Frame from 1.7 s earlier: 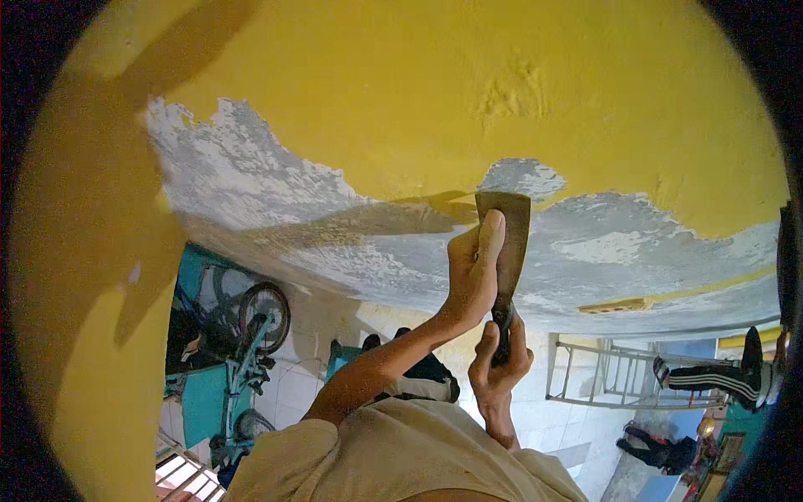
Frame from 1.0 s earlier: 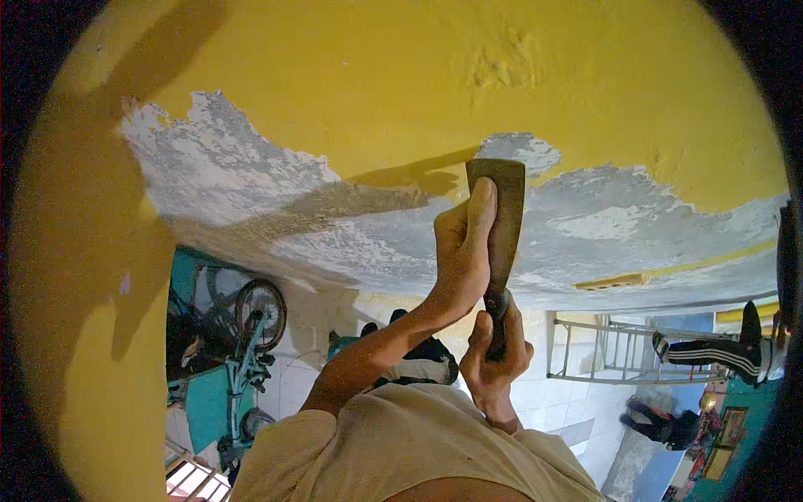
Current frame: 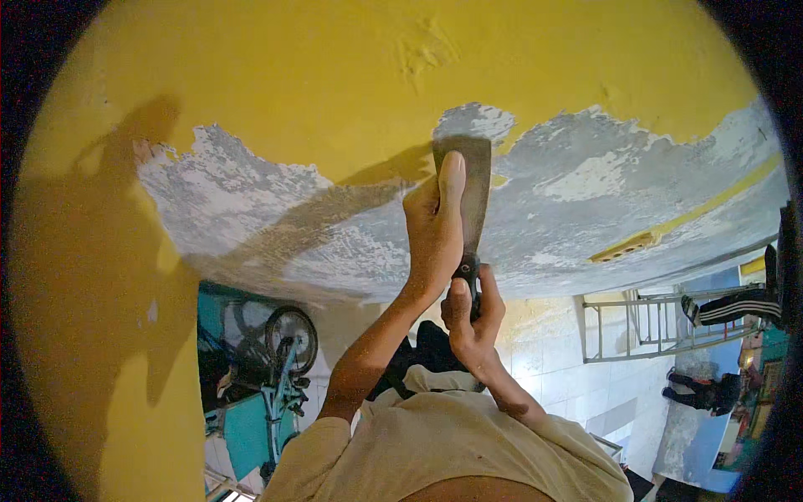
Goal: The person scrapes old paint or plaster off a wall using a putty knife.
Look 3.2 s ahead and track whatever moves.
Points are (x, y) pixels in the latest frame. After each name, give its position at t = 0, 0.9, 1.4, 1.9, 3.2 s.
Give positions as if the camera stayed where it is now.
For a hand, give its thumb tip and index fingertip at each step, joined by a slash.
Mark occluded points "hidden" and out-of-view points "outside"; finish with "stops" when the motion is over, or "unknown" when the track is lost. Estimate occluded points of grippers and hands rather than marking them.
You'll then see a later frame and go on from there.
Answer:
metal putty knife with black handle: (469, 223) (456, 198) (442, 202) (534, 214) (476, 230)
left hand: (454, 162)/(460, 206) (452, 128)/(442, 185) (436, 123)/(416, 177) (420, 123)/(390, 69) (499, 188)/(500, 210)
right hand: (458, 282)/(456, 278) (431, 266)/(415, 264) (413, 265)/(396, 264) (514, 270)/(500, 288) (454, 263)/(430, 270)

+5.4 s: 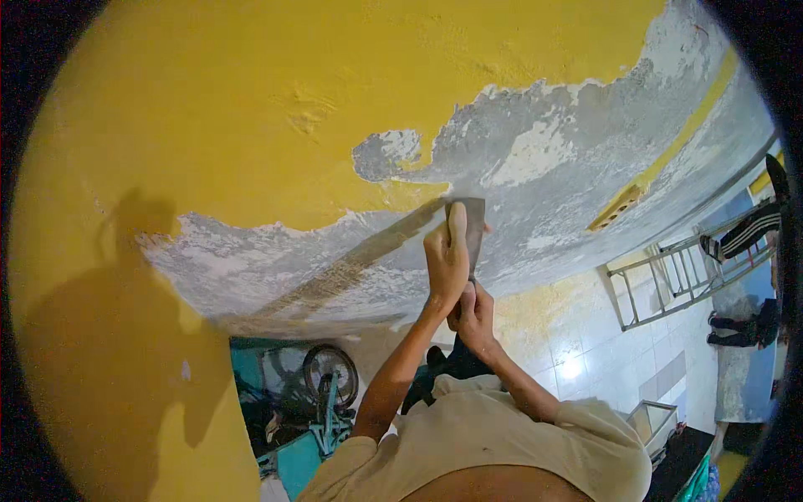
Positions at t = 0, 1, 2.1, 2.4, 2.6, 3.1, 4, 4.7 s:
metal putty knife with black handle: (472, 254) (491, 273) (466, 252) (475, 250) (474, 244) (477, 239) (479, 237) (448, 253)
left hand: (452, 203)/(477, 225) (445, 226)/(449, 222) (453, 210)/(471, 222) (459, 205)/(479, 222) (461, 199)/(476, 213) (460, 193)/(475, 204) (460, 186)/(474, 201) (446, 197)/(460, 219)
right hand: (466, 279)/(452, 298) (507, 304)/(506, 307) (468, 283)/(461, 287) (472, 281)/(466, 282) (471, 272)/(465, 273) (474, 272)/(469, 273) (478, 269)/(471, 273) (440, 280)/(428, 291)

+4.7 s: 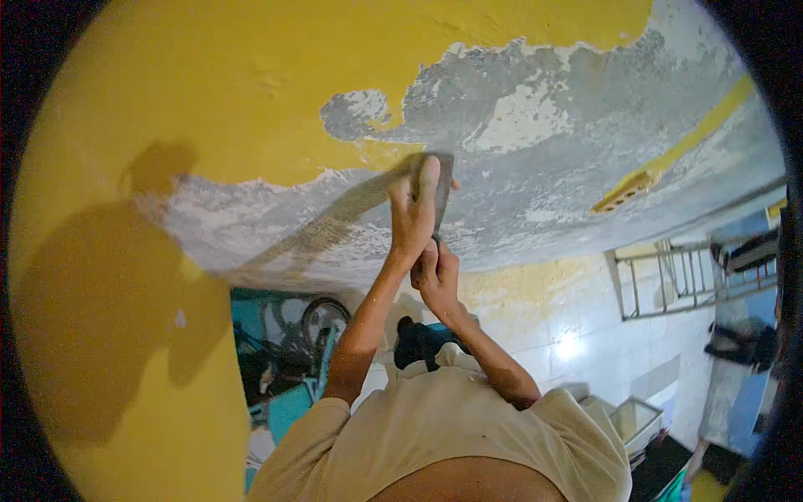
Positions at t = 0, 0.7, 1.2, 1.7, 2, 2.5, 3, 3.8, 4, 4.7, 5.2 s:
metal putty knife with black handle: (438, 216) (422, 224) (411, 224) (427, 216) (406, 227) (407, 225) (424, 221) (435, 210) (433, 220) (431, 226) (442, 215)
left hand: (436, 159)/(452, 183) (438, 174)/(444, 201) (423, 176)/(431, 198) (435, 166)/(440, 187) (414, 186)/(424, 208) (414, 188)/(424, 208) (429, 173)/(442, 199) (436, 156)/(454, 180) (437, 166)/(450, 189) (436, 175)/(451, 201) (442, 164)/(461, 191)
right hand: (429, 242)/(417, 252) (404, 251)/(387, 264) (397, 251)/(378, 262) (402, 243)/(379, 257) (394, 252)/(377, 269) (397, 249)/(381, 265) (408, 248)/(389, 269) (419, 236)/(402, 253) (422, 241)/(403, 258) (424, 247)/(405, 264) (432, 240)/(412, 259)

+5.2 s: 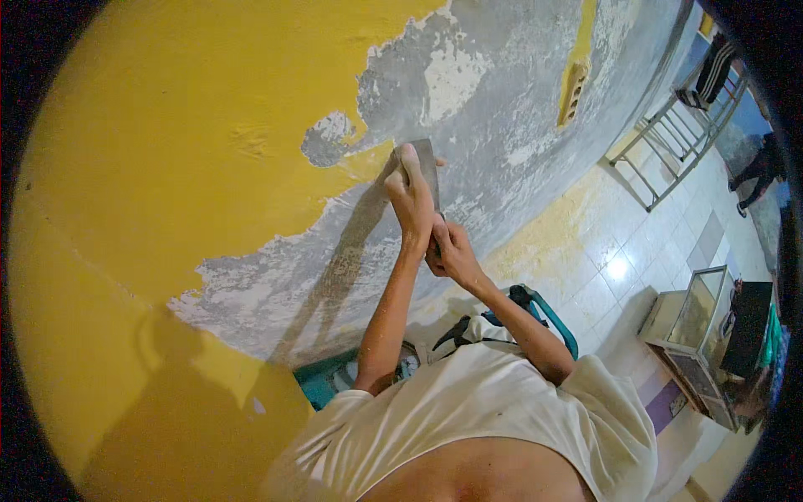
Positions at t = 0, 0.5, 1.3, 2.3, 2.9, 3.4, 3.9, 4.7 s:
metal putty knife with black handle: (433, 195) (433, 199) (562, 222) (416, 225) (416, 233) (502, 220) (501, 272) (425, 220)
left hand: (408, 152)/(436, 166) (403, 155)/(434, 169) (371, 247)/(344, 241) (402, 176)/(418, 190) (401, 185)/(416, 199) (450, 243)/(448, 238) (382, 219)/(379, 215) (385, 223)/(384, 226)
right hand: (437, 220)/(431, 246) (436, 222)/(433, 247) (558, 231)/(554, 247) (418, 250)/(405, 269) (414, 254)/(402, 275) (505, 236)/(499, 262) (507, 269)/(508, 261) (438, 239)/(427, 248)

